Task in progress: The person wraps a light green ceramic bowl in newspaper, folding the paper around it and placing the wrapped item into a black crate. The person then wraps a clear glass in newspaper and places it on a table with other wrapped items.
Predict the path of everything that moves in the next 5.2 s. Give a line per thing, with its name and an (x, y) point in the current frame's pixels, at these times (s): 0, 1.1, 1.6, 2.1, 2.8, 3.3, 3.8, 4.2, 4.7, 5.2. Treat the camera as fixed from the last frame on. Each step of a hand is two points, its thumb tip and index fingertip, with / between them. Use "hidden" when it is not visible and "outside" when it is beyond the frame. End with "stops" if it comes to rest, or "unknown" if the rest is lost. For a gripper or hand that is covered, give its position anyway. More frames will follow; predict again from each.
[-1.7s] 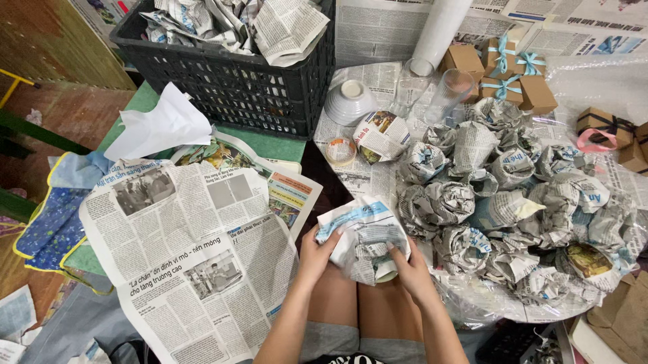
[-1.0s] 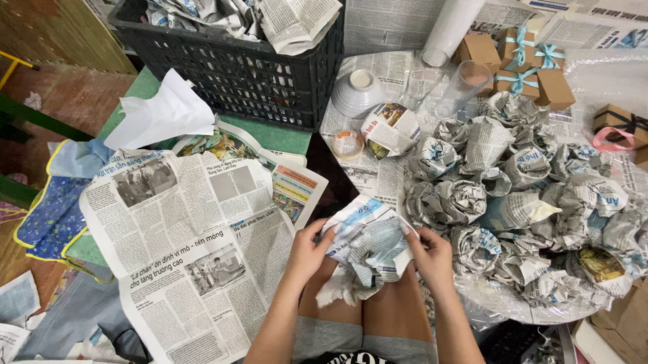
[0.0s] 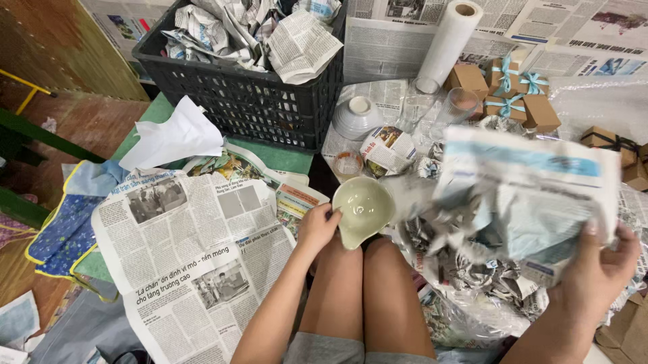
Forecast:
light green ceramic bowl with spout: (362, 209) hidden (379, 200) stops
crumpled newspaper sheet with blue banner: (521, 202) (328, 137) outside (250, 18) (250, 18) (233, 41) (247, 7) (247, 7) hidden hidden
newspaper sheet with light blue text panel: (302, 45) (302, 45) (303, 39) (429, 33) (453, 117) (424, 125) (422, 159) (422, 164) (435, 173) (419, 197)
newspaper sheet with large red masthead: hidden hidden (355, 169) (355, 169) (330, 41) (296, 85) (245, 67) (252, 62) (272, 51) (272, 51)
folded newspaper sheet with blue headline and photo: hidden hidden hidden hidden hidden hidden hidden hidden (303, 51) (295, 153)
left hand: (341, 212)/(334, 216) (328, 159)/(324, 146) (230, 15)/outside (299, 77)/(288, 59) (302, 82)/(299, 63) (260, 75)/(231, 68) (291, 95)/(289, 81) (294, 87)/(301, 68) (293, 60)/(288, 58) (282, 165)/(281, 165)
right hand: (581, 228)/(599, 225) (358, 158)/(354, 140) (326, 60)/(331, 66) (443, 88)/(448, 86) (469, 167)/(475, 156) (445, 169)/(450, 163) (438, 178)/(441, 175) (441, 181)/(443, 177) (453, 191)/(455, 183) (450, 215)/(445, 206)

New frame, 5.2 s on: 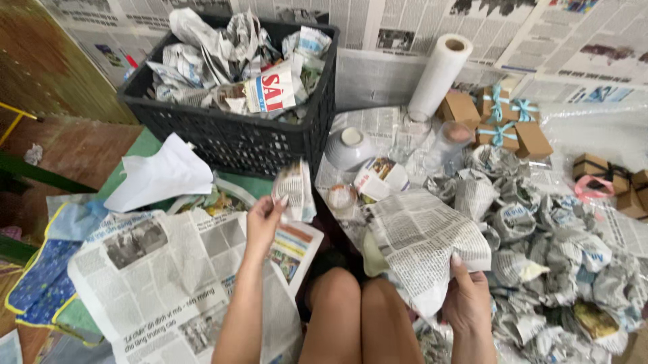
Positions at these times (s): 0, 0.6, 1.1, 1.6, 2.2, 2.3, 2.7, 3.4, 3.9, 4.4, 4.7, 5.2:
light green ceramic bowl with spout: (374, 255) (374, 255) (374, 255) (374, 255) (382, 246) (385, 243) (389, 242) (436, 262) (402, 313) (390, 330) (382, 327) (394, 336)
newspaper sheet with light blue text panel: (425, 246) (389, 286) (371, 307) (363, 316) (345, 317) (342, 314) (361, 318) (375, 310) (360, 313) (348, 297) (345, 303) (383, 322)
folded newspaper sheet with blue headline and photo: (294, 190) (267, 229) stops
left hand: (280, 203)/(279, 203) (323, 263)/(314, 250) (311, 313)/(315, 311) (314, 318)/(311, 308) (296, 312)/(285, 296) (299, 316)/(286, 295) (342, 344)/(360, 338) (403, 332)/(376, 287) (413, 350)/(377, 294) (320, 302)/(286, 274) (313, 313)/(308, 301) (373, 344)/(370, 323)
right hand: (456, 261)/(451, 249) (392, 315)/(414, 305) (431, 342)/(435, 339) (422, 320)/(425, 297) (398, 276)/(396, 259) (395, 273)/(389, 259) (398, 264)/(392, 256) (455, 300)/(453, 289) (421, 345)/(417, 331) (415, 355)/(409, 345) (402, 354)/(396, 346) (400, 359)/(396, 340)

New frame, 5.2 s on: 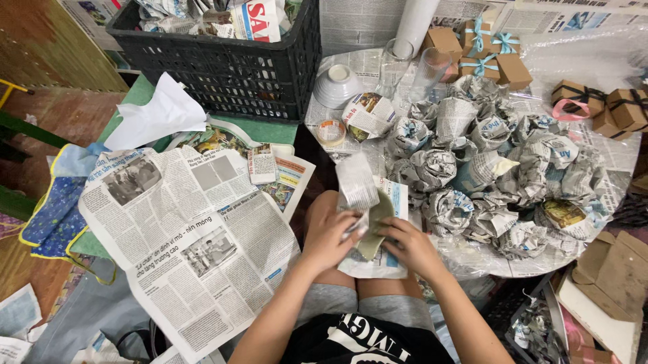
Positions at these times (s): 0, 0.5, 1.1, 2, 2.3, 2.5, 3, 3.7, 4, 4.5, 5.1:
light green ceramic bowl with spout: (377, 220) (374, 221) hidden hidden hidden hidden (376, 209) (361, 195) (359, 192) (359, 187) (355, 187)
newspaper sheet with light blue text panel: (369, 217) (379, 226) (363, 216) (367, 208) (370, 214) (374, 217) (365, 224) (361, 216) (360, 213) (361, 205) (353, 205)
left hand: (359, 233)/(358, 222) (366, 249)/(365, 225) (349, 236)/(348, 213) (368, 240)/(354, 220) (369, 238)/(344, 178) (369, 239)/(360, 186) (370, 242)/(362, 198) (362, 225)/(353, 201) (359, 233)/(359, 212) (347, 236)/(356, 222) (348, 236)/(349, 225)
right hand: (383, 246)/(379, 230) (402, 271)/(402, 250) (372, 230)/(374, 222) (378, 245)/(376, 230) (376, 238)/(377, 232) (377, 234)/(395, 216) (383, 221)/(389, 206) (373, 201)/(375, 193) (369, 199)/(371, 189) (377, 211)/(387, 187) (363, 225)/(366, 225)

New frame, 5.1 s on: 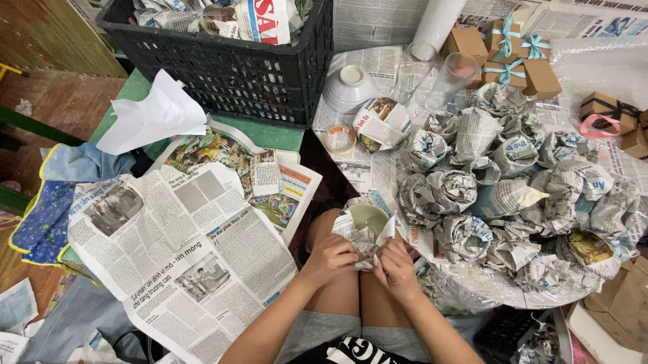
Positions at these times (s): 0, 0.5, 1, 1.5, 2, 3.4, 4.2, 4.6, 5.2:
light green ceramic bowl with spout: (369, 221) (368, 225) (366, 225) (367, 225) (366, 218) (366, 221) (365, 235) stops
newspaper sheet with light blue text panel: (364, 235) (361, 245) (355, 244) (356, 246) (361, 237) (358, 242) (352, 248) stops
folded newspaper sheet with blue headline and photo: (264, 173) (264, 173) (264, 173) (271, 172) (270, 171) (267, 172) (317, 190) (378, 255) (432, 291)
left hand: (358, 267)/(359, 255) (357, 271)/(347, 239) (270, 192)/(264, 186) (282, 195)/(273, 183) (347, 254)/(351, 235) (279, 193)/(276, 181) (283, 194)/(283, 187) (326, 252)/(325, 245) (320, 254)/(324, 249)
right hand: (374, 258)/(378, 260) (366, 278)/(367, 253) (370, 278)/(367, 258) (367, 284)/(365, 255) (366, 268)/(366, 249) (375, 289)/(378, 243) (416, 258)/(427, 230) (391, 289)/(410, 248) (493, 296)/(491, 295)

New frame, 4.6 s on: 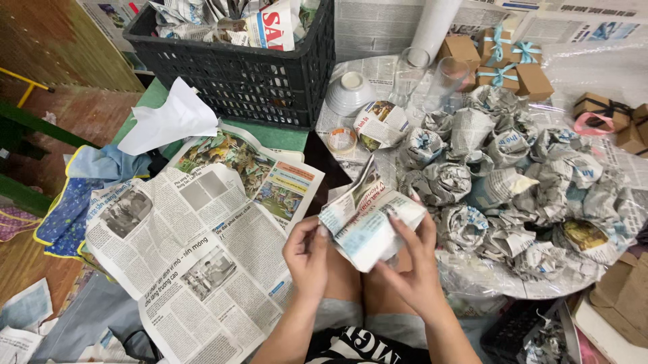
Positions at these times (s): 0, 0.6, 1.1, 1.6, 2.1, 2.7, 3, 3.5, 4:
folded newspaper sheet with blue headline and photo: (370, 217) (418, 249) (465, 258) (442, 227) (362, 281) (359, 257) (362, 263) (372, 215) (373, 208)
left hand: (325, 227)/(325, 222) (319, 228)/(323, 225) (403, 285)/(407, 276) (325, 256)/(326, 249) (302, 294)/(302, 286) (317, 224)/(291, 198) (327, 230)/(327, 217) (321, 201)/(321, 197) (334, 198)/(330, 191)
right hand: (384, 258)/(400, 217) (479, 263)/(477, 262) (509, 268)/(517, 272) (524, 262)/(535, 264) (428, 289)/(425, 274) (404, 222)/(407, 215) (413, 228)/(416, 220) (414, 205)/(420, 195) (410, 195)/(416, 189)

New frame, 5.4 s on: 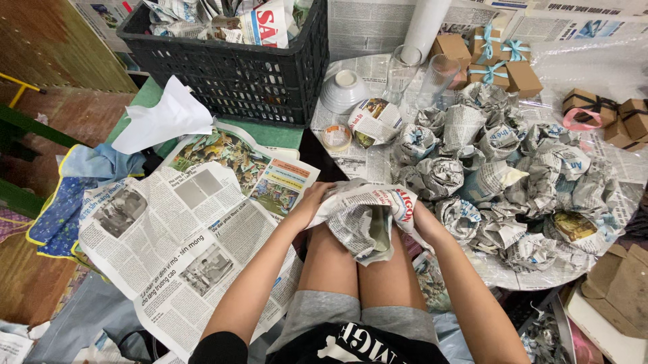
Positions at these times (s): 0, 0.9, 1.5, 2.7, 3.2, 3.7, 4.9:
light green ceramic bowl with spout: (378, 231) (377, 223) (356, 219) (358, 223) (346, 230) hidden hidden
folded newspaper sheet with blue headline and photo: (354, 224) (347, 214) (306, 220) (310, 247) (321, 261) (327, 266) (343, 234)
newspaper sheet with red Saigon lettering: (390, 205) (387, 178) (384, 186) (392, 187) (372, 231) (361, 232) (359, 215)
left hand: (332, 202)/(333, 185) (346, 164)/(358, 159) (324, 191)/(333, 191) (335, 188)/(334, 193) (319, 230)/(321, 220) (331, 242)/(332, 226) (347, 223)/(356, 209)
right hand: (406, 196)/(391, 195) (393, 188)/(382, 187) (393, 207)/(387, 198) (399, 241)/(400, 224) (377, 269)/(371, 239) (376, 289)/(356, 241) (355, 244)/(366, 216)

